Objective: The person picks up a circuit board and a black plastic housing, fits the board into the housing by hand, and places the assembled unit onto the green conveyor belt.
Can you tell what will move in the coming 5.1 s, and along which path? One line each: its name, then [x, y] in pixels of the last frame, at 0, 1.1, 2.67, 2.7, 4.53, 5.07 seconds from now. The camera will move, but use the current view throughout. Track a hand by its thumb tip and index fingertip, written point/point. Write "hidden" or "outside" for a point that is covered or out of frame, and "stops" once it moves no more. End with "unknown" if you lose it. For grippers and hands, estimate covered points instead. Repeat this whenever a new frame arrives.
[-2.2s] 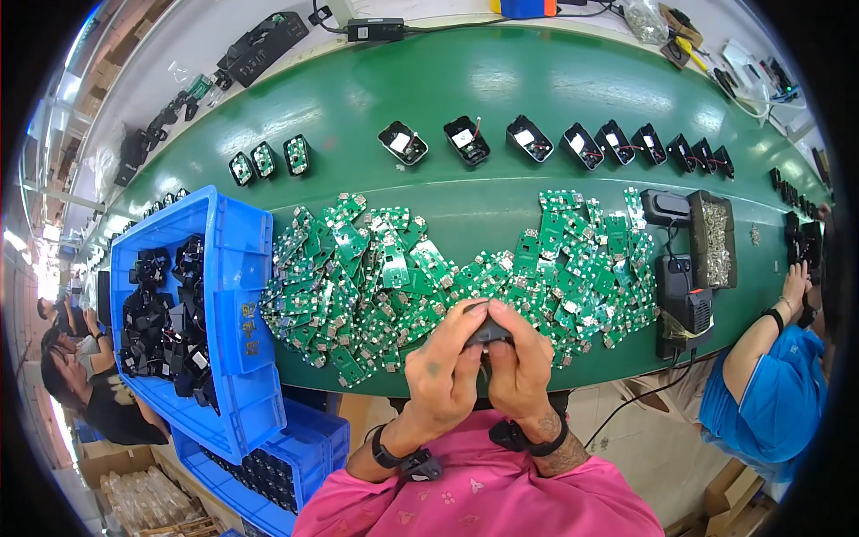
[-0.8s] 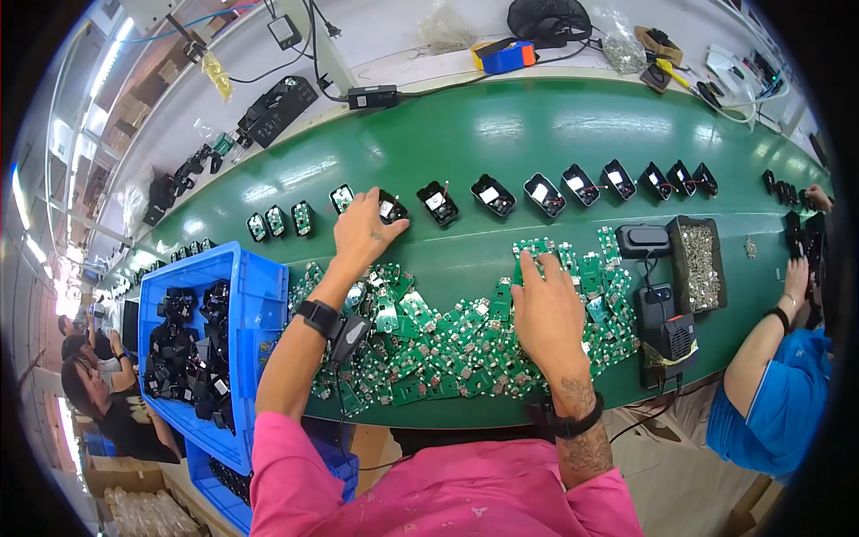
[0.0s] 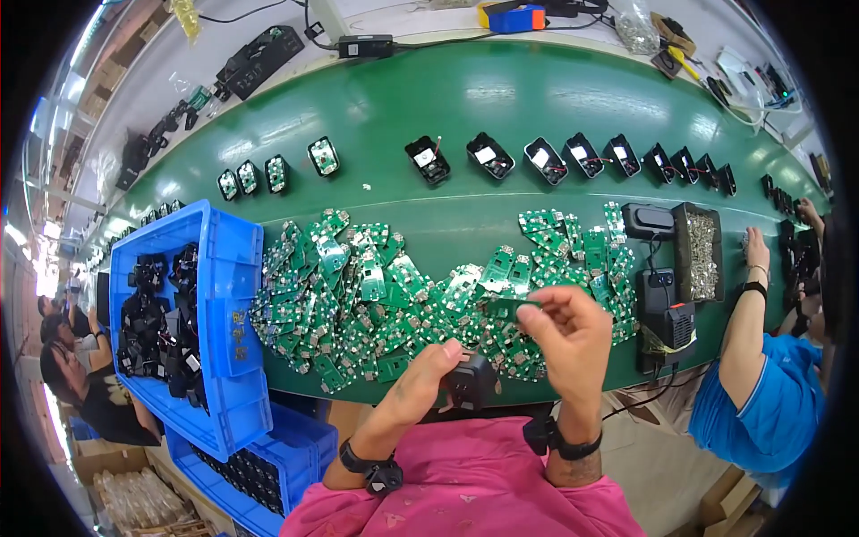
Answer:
black plastic housing: [468, 381] [470, 338] [470, 349] [470, 349] [455, 341] [456, 337]
green circuit board: [510, 307] [475, 346] [478, 368] [478, 368] [468, 361] [467, 360]
left hand: [445, 337]/[485, 379] [476, 370]/[470, 310] [464, 376]/[487, 330] [464, 376]/[486, 330] [457, 371]/[465, 323] [459, 371]/[463, 319]
right hand: [526, 311]/[533, 298] [505, 358]/[495, 351] [488, 379]/[496, 377] [488, 379]/[496, 377] [487, 366]/[493, 370] [484, 371]/[491, 371]

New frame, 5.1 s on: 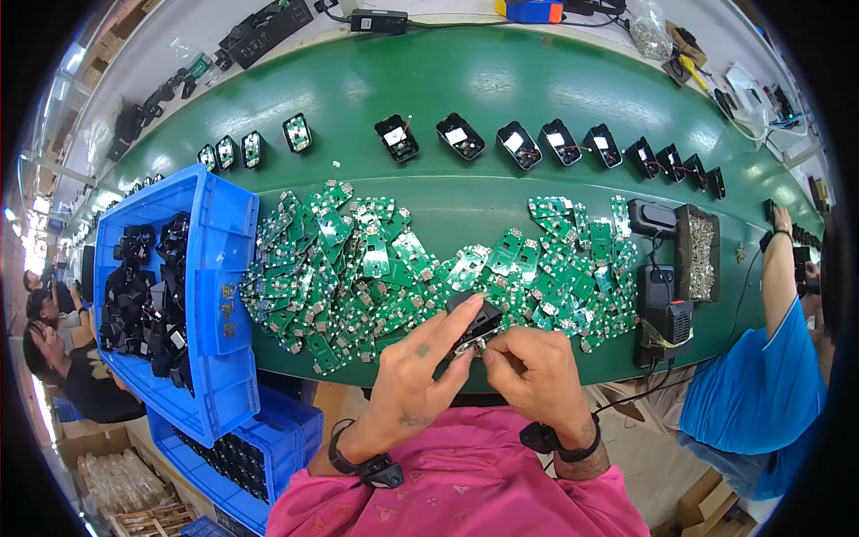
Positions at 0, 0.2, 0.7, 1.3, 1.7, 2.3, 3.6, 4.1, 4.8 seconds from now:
black plastic housing: [475, 315] [477, 318] [477, 323] [475, 323] [473, 324] [473, 323] [432, 288] [444, 256] [429, 251]
green circuit board: [474, 342] [474, 344] [475, 347] [474, 349] [472, 351] [474, 349] [457, 295] [451, 284] [429, 256]
left hand: [463, 354]/[473, 300] [465, 356]/[475, 297] [466, 361]/[477, 301] [466, 360]/[473, 304] [466, 361]/[473, 304] [467, 359]/[478, 307] [431, 317]/[437, 260] [426, 286]/[437, 237] [417, 252]/[422, 223]
right hand: [490, 355]/[497, 355] [492, 358]/[498, 358] [491, 362]/[497, 360] [493, 358]/[498, 360] [493, 359]/[498, 361] [492, 356]/[497, 359] [464, 302]/[480, 320] [454, 292]/[477, 302] [446, 254]/[461, 257]

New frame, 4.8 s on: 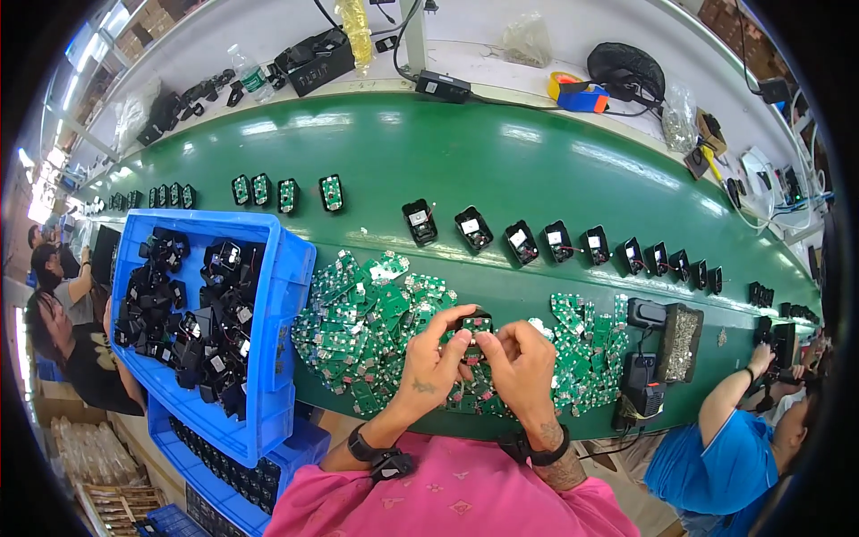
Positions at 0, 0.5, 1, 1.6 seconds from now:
black plastic housing: [474, 333] [482, 333] [488, 355] [481, 358]
left hand: [467, 334]/[471, 309] [475, 334]/[479, 306] [476, 361]/[480, 333] [458, 358]/[471, 338]
right hand: [487, 337]/[497, 339] [491, 332]/[496, 306] [482, 361]/[493, 332] [466, 380]/[501, 325]

